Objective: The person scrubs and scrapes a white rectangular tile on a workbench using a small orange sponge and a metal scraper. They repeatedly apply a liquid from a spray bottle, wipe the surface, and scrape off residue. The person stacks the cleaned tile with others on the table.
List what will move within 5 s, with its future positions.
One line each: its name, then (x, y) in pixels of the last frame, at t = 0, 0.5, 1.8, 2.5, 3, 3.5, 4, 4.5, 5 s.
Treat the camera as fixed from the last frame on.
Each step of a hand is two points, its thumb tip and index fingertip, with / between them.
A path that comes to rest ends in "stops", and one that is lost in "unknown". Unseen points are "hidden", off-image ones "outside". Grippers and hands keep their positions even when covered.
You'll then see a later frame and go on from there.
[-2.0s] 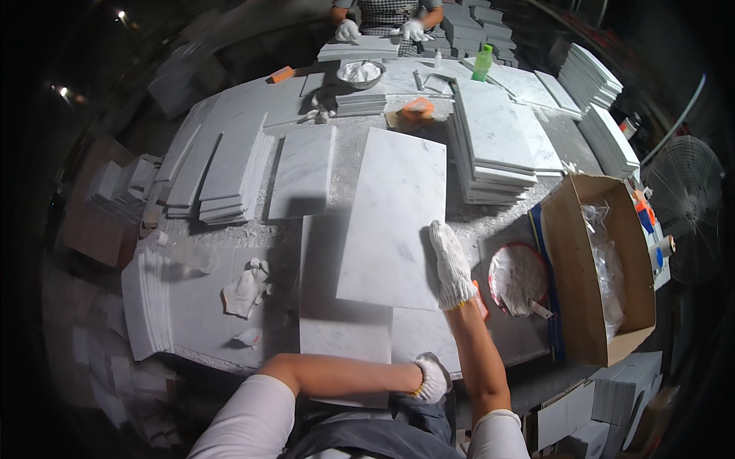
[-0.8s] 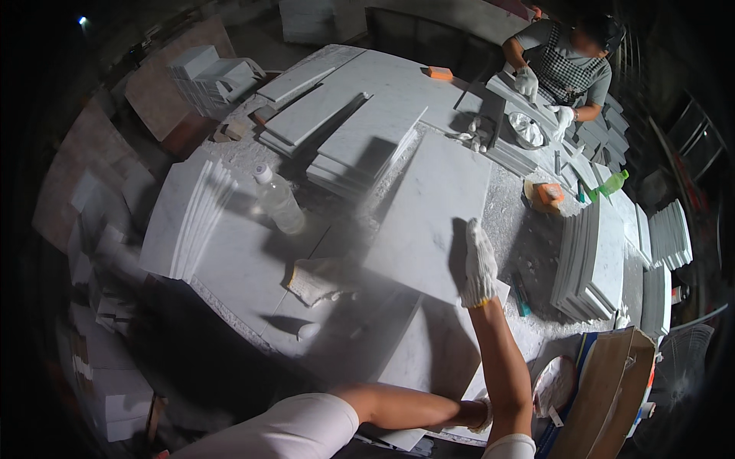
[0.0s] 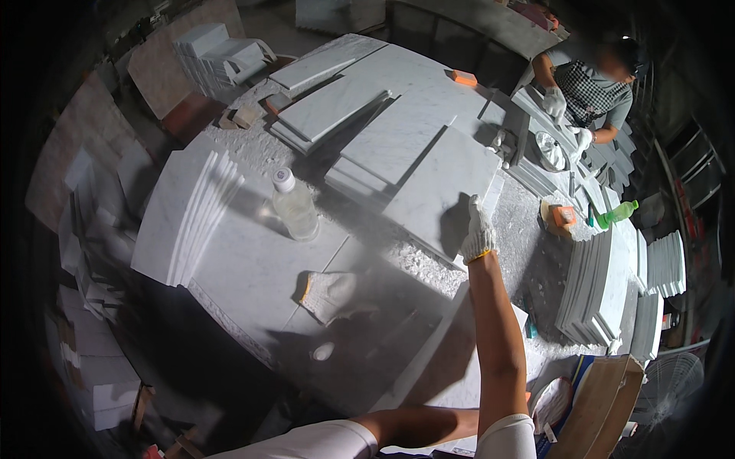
white rectangular marble tile: (447, 192) (449, 184) (442, 181) (442, 181) (439, 181) (440, 182) (520, 216) (591, 345) (555, 362)
left hand: (507, 431)/(503, 433) (503, 429)/(500, 430) (497, 433)/(494, 432) (495, 433)/(492, 431) (492, 433)/(489, 430) (490, 430)/(487, 426) (510, 418)/(509, 413) (553, 345)/(556, 351) (554, 355)/(556, 352)
right hand: (447, 210)/(452, 210) (462, 189)/(453, 185) (447, 192)/(442, 188) (452, 187)/(448, 187) (454, 186)/(443, 186) (457, 184)/(446, 184) (556, 223)/(536, 219) (608, 372)/(592, 371) (579, 389)/(563, 377)

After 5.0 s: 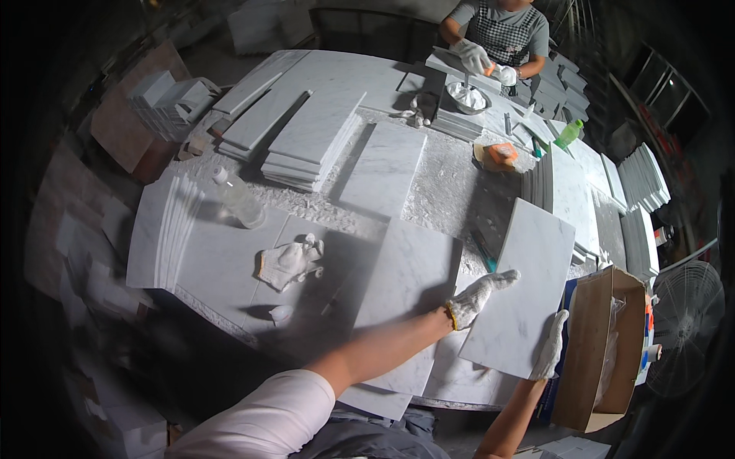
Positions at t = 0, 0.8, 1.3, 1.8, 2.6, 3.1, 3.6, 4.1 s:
white rectangular marble tile: (524, 289) (518, 284) (507, 255) (497, 188) (510, 177) stops
left hand: (513, 278)/(520, 278) (501, 267)/(505, 268) (491, 229)/(494, 230) (483, 151)/(482, 154) (500, 141)/(498, 143) (497, 142)/(498, 144) (486, 143)/(495, 149) (493, 144)/(499, 146)
right hand: (563, 313)/(542, 305) (483, 313)/(489, 307) (470, 290)/(477, 283) (475, 269)/(480, 264) stops

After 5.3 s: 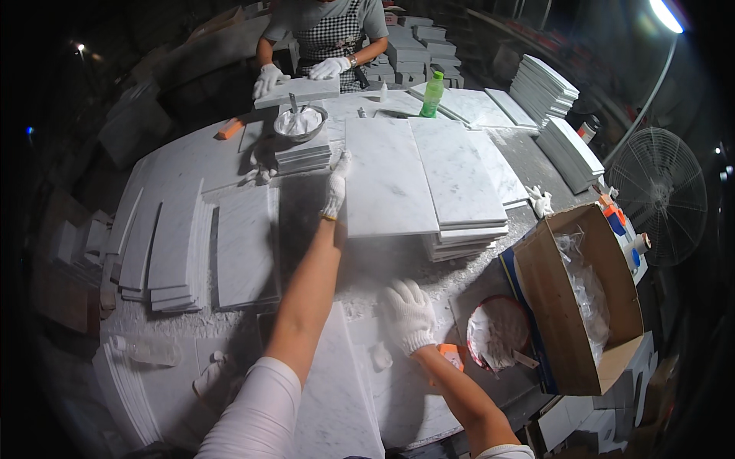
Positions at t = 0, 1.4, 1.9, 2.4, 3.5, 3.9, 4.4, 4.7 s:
left hand: (341, 156)/(353, 152) (369, 159)/(378, 152) (357, 160)/(364, 153) (351, 161)/(359, 154) (348, 160)/(358, 157) (339, 159)/(349, 154) (345, 156)/(356, 153) (349, 158)/(357, 152)

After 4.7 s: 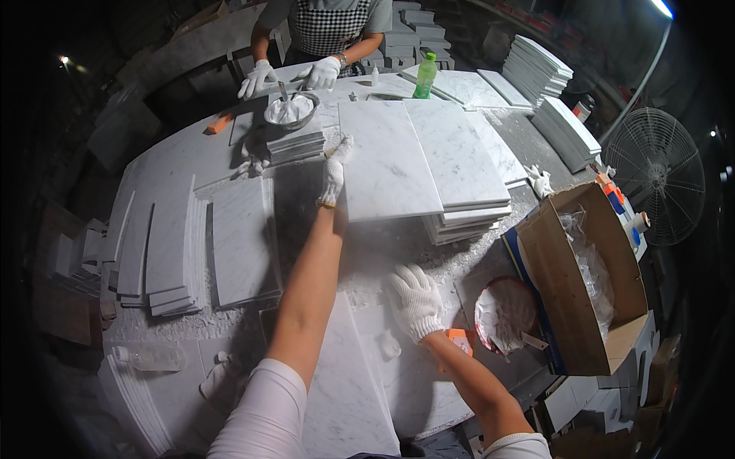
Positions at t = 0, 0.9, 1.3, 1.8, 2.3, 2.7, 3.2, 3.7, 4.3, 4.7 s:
white rectangular marble tile: (386, 160) (388, 158) (388, 167) (381, 235) (383, 233) (392, 228) (393, 227) (384, 201) (369, 172) (314, 217)
left hand: (343, 144)/(352, 137) (344, 141)/(351, 135) (348, 152)/(357, 149) (343, 223)/(352, 215) (351, 223)/(361, 211) (358, 220)/(367, 207) (346, 214)/(359, 200) (340, 223)/(348, 202) (344, 241)/(350, 244) (393, 250)/(379, 271)
right hand: (392, 291)/(392, 281) (391, 293)/(392, 279) (395, 288)/(395, 275) (407, 300)/(421, 289) (460, 240)/(430, 238) (436, 234)/(424, 229) (436, 224)/(427, 221) (433, 199)/(427, 197) (398, 170)/(392, 173) (334, 211)/(335, 217)

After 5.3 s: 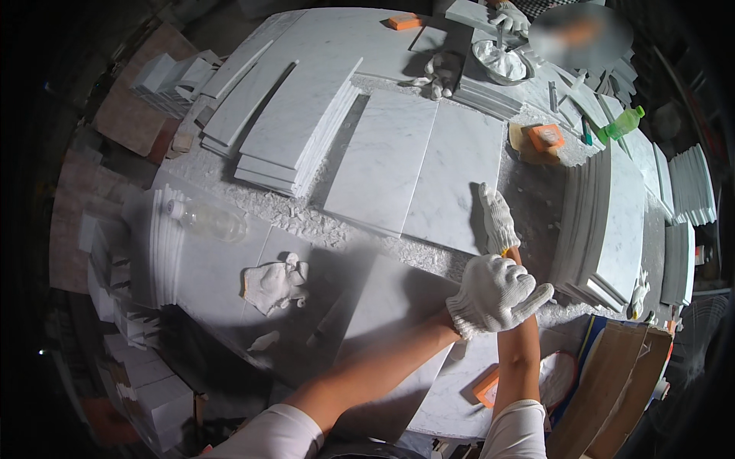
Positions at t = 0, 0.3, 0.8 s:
white rectangular marble tile: (458, 176) (457, 175) (467, 153)
left hand: (547, 292)/(515, 297) (545, 291)/(517, 294) (534, 278)/(506, 292)
right hand: (481, 183)/(475, 190) (480, 181)/(474, 191) (495, 156)/(484, 163)

